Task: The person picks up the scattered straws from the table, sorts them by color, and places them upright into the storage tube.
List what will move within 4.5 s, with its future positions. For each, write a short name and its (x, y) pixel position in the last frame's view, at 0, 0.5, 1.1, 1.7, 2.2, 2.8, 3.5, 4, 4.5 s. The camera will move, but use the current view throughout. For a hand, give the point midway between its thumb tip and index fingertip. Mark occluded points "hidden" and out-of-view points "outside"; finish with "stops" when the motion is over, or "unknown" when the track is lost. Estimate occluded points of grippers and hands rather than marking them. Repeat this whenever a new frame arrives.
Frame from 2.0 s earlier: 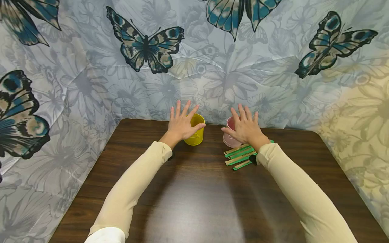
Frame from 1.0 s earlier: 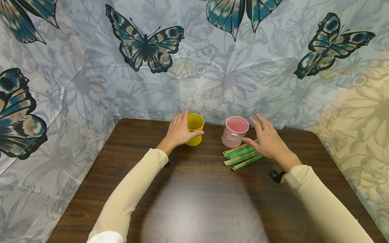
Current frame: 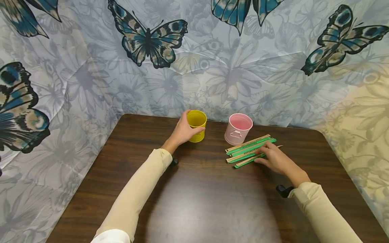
tan paper-wrapped straw: (257, 157) (257, 157) (259, 158) (254, 149) (235, 131) (207, 105) (189, 109) (187, 112) (186, 117)
right hand: (261, 159) (262, 161) (261, 160) (261, 151) (242, 134) (213, 108) (194, 109) (192, 113) (200, 117)

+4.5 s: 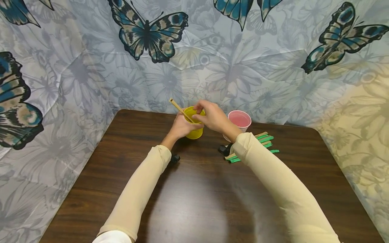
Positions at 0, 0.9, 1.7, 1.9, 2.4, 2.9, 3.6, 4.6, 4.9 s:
tan paper-wrapped straw: (248, 153) (248, 153) (248, 153) (248, 153) (250, 152) (250, 149) (245, 142) (205, 94) (194, 99)
right hand: (200, 114) (241, 139) (253, 149) (252, 149) (252, 152) (251, 150) (244, 142) (207, 100) (197, 103)

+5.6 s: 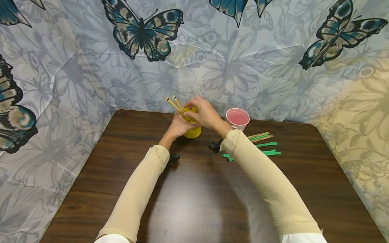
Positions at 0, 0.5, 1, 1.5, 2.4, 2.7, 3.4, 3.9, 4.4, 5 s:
tan paper-wrapped straw: (246, 144) (246, 144) (246, 144) (246, 144) (249, 145) (251, 146) (252, 145) (241, 137) (216, 124) (193, 96)
right hand: (190, 111) (212, 122) (241, 133) (252, 145) (250, 146) (251, 147) (251, 146) (240, 138) (216, 126) (195, 99)

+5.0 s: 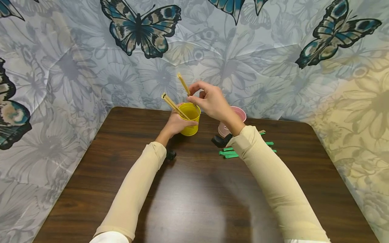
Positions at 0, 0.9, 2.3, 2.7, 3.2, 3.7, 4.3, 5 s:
tan paper-wrapped straw: (190, 94) (181, 114) stops
right hand: (193, 97) (183, 111) (248, 130) (251, 136) (247, 136) (247, 140) (246, 142) (235, 137)

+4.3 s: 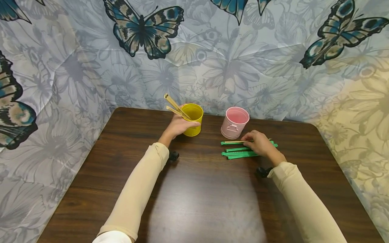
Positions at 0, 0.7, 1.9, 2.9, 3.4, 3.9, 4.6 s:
tan paper-wrapped straw: (247, 142) (235, 135) (191, 94) (184, 110) stops
left hand: (201, 114) (202, 115) (202, 114) (202, 115) (202, 116) (193, 123) (224, 130)
right hand: (249, 143) (238, 138) (196, 98) (203, 110) (223, 130) (243, 141) (257, 155)

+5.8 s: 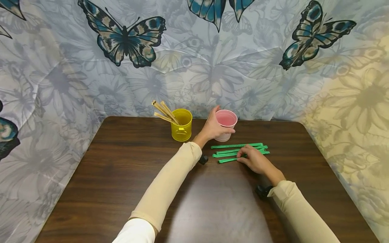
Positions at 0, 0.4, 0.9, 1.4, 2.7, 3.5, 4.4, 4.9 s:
green paper-wrapped straw: (244, 157) (247, 158) (243, 151) (239, 119) (217, 113) stops
right hand: (243, 160) (245, 159) (245, 151) (242, 119) (224, 110) (237, 146) (239, 155) (242, 153)

